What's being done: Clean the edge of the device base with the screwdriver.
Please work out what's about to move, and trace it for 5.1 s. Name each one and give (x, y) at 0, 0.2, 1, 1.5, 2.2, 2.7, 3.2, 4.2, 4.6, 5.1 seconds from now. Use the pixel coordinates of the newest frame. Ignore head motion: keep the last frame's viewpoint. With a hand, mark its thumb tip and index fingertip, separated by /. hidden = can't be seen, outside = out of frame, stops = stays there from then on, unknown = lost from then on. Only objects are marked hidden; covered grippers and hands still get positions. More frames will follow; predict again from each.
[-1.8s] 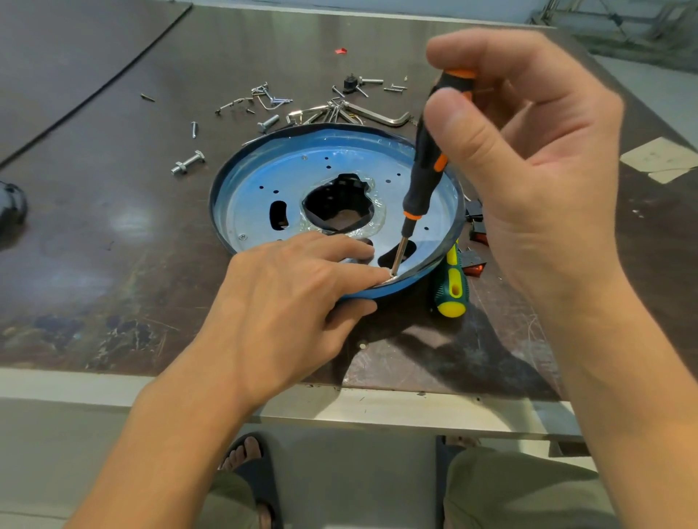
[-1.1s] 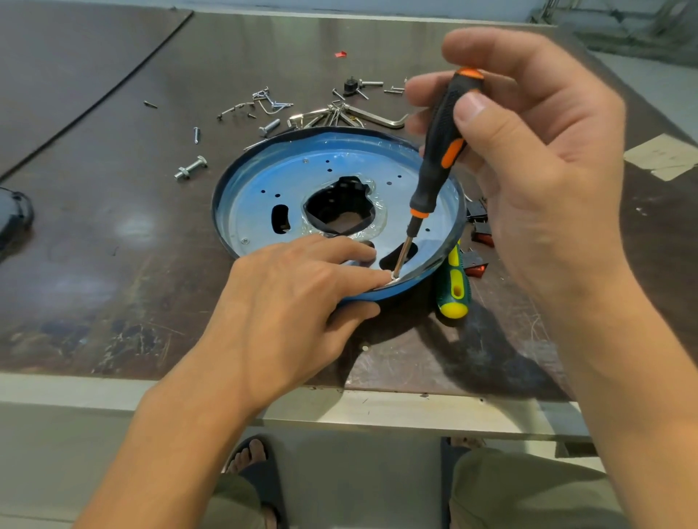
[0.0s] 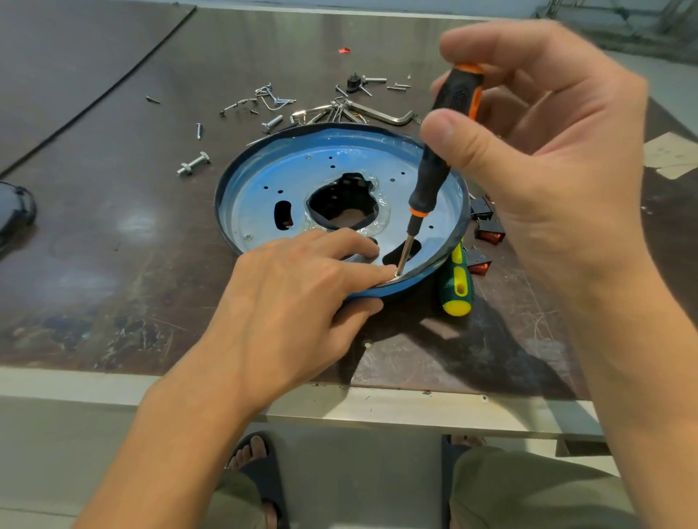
black and orange screwdriver: (435, 167) (434, 164) (430, 169) (433, 163) (432, 169) (545, 76) (437, 225) (423, 227) (424, 228) (452, 208)
right hand: (423, 117)/(448, 40) (440, 118)/(446, 47) (414, 122)/(445, 56) (446, 109)/(450, 47) (429, 113)/(446, 42) (533, 76)/(487, 41) (386, 248)/(412, 260) (374, 275)/(394, 273) (376, 272)/(395, 276) (408, 246)/(413, 255)

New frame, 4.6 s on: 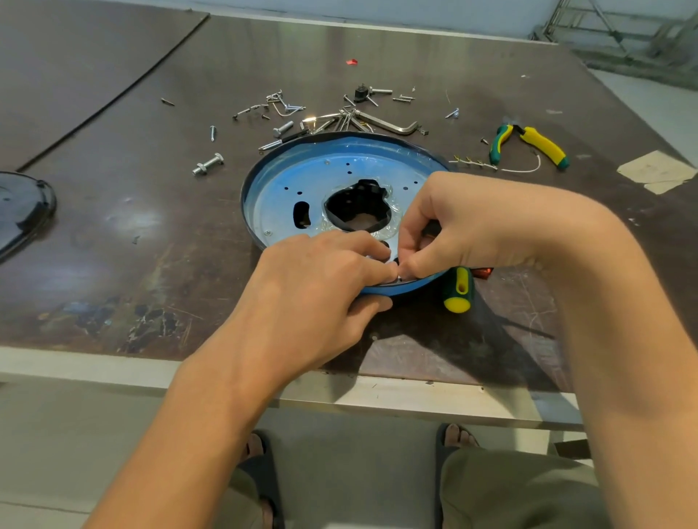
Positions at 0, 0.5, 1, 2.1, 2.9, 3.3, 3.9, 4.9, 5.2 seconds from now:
black and orange screwdriver: (432, 229) (459, 212) (596, 254) (458, 237) (530, 206) (453, 143) (426, 168) (404, 172) (411, 165)
round blue device base: (357, 212) (356, 211) (360, 210) (313, 209) (304, 214) stops
long silver screw: (399, 274) (409, 261) (495, 221) hidden (512, 249) hidden hidden hidden hidden
left hand: (389, 296)/(401, 270) (391, 296)/(406, 268) (383, 295)/(402, 273) (255, 289)/(284, 282) (347, 304)/(353, 284) (401, 286)/(383, 254) (391, 278)/(382, 254) (375, 289)/(377, 249) (375, 290)/(379, 251)
right hand: (386, 268)/(404, 273) (417, 245)/(422, 253) (511, 228)/(520, 241) (410, 218)/(404, 229) (463, 122)/(469, 142) (447, 100)/(494, 54) (409, 122)/(442, 92) (396, 133)/(398, 98) (426, 120)/(402, 90)

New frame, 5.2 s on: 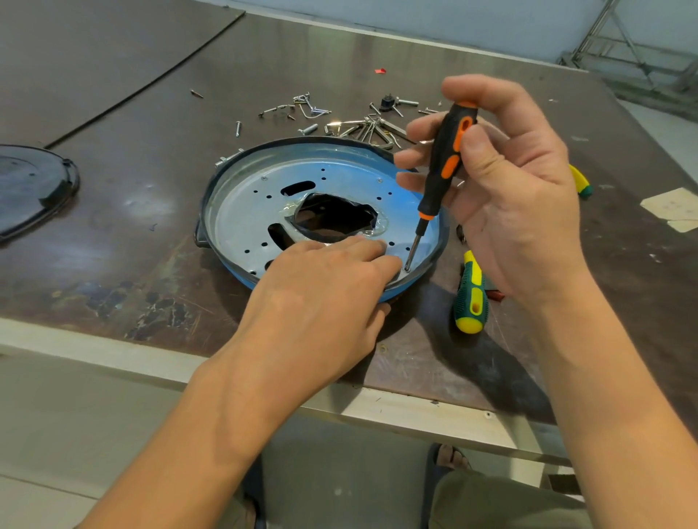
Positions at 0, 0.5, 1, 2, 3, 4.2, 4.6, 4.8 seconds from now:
right hand: (459, 137)/(438, 105) (445, 124)/(446, 95) (462, 118)/(466, 99) (452, 119)/(456, 108) (455, 121)/(448, 90) (450, 139)/(451, 84) (461, 129)/(458, 83) (453, 120)/(448, 99)

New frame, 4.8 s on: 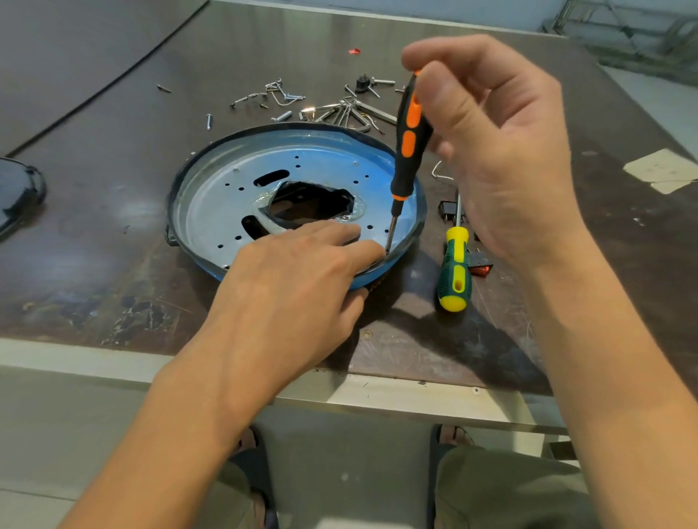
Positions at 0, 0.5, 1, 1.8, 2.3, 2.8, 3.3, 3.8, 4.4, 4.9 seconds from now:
right hand: (414, 90)/(406, 67) (412, 97)/(409, 59) (428, 92)/(412, 59) (409, 91)/(407, 64) (416, 91)/(417, 64) (451, 86)/(426, 52) (414, 82)/(413, 65) (432, 92)/(425, 49) (406, 88)/(420, 62) (434, 85)/(420, 52)

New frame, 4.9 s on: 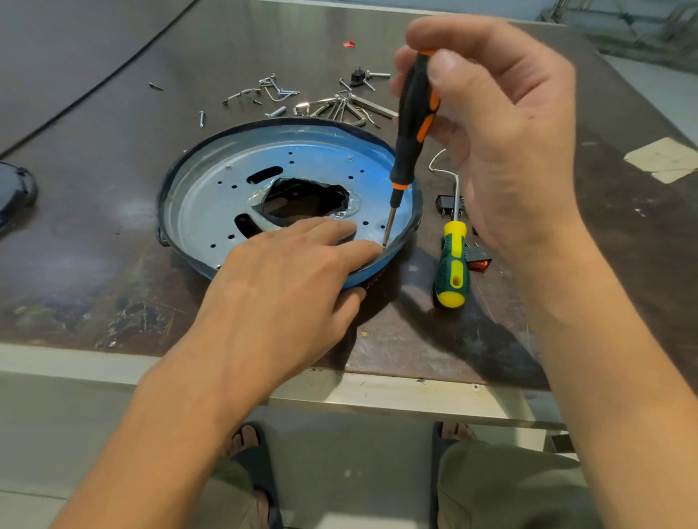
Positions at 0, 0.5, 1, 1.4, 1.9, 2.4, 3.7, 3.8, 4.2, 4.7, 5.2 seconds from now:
black and orange screwdriver: (408, 147) (407, 148) (417, 144) (414, 144) (411, 146) (414, 142) (415, 146) (414, 147) (414, 147) (422, 148) (397, 141)
left hand: (361, 289)/(371, 245) (360, 287)/(370, 246) (358, 287)/(367, 251) (358, 288)/(370, 245) (358, 285)/(368, 244) (357, 286)/(368, 248) (357, 287)/(370, 244) (357, 286)/(370, 243) (355, 287)/(368, 243) (364, 281)/(382, 234) (361, 281)/(375, 239)
right hand: (426, 75)/(411, 40) (405, 79)/(409, 34) (442, 77)/(422, 41) (435, 73)/(415, 36) (407, 75)/(406, 43) (439, 75)/(421, 33) (434, 64)/(422, 33) (421, 59)/(418, 33) (416, 59)/(415, 36) (425, 68)/(429, 27) (400, 84)/(408, 26)

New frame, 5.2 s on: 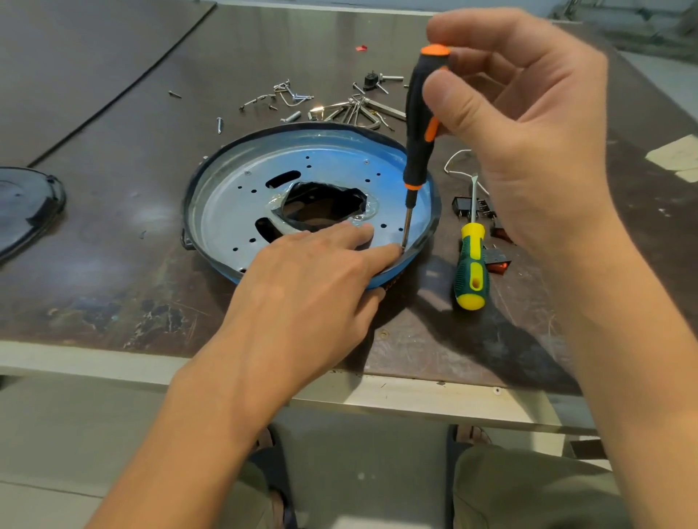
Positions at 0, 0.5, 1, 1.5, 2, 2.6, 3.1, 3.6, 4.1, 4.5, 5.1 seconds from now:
black and orange screwdriver: (419, 145) (432, 145) (430, 148) (422, 145) (431, 146) (430, 142) (439, 142) (435, 145) (436, 142) (437, 140) (442, 144)
left hand: (381, 283)/(394, 242) (377, 287)/(386, 248) (380, 286)/(389, 244) (389, 282)/(406, 234) (378, 286)/(390, 242) (381, 288)/(390, 245) (379, 286)/(389, 248) (379, 286)/(392, 245) (383, 283)/(399, 242) (379, 285)/(390, 245) (385, 281)/(403, 232)
right hand: (423, 88)/(430, 31) (454, 72)/(442, 39) (413, 91)/(430, 38) (436, 89)/(430, 34) (424, 74)/(431, 45) (441, 87)/(442, 34) (466, 74)/(447, 34) (440, 67)/(440, 40) (455, 69)/(452, 27) (464, 73)/(460, 21) (450, 64)/(448, 29)

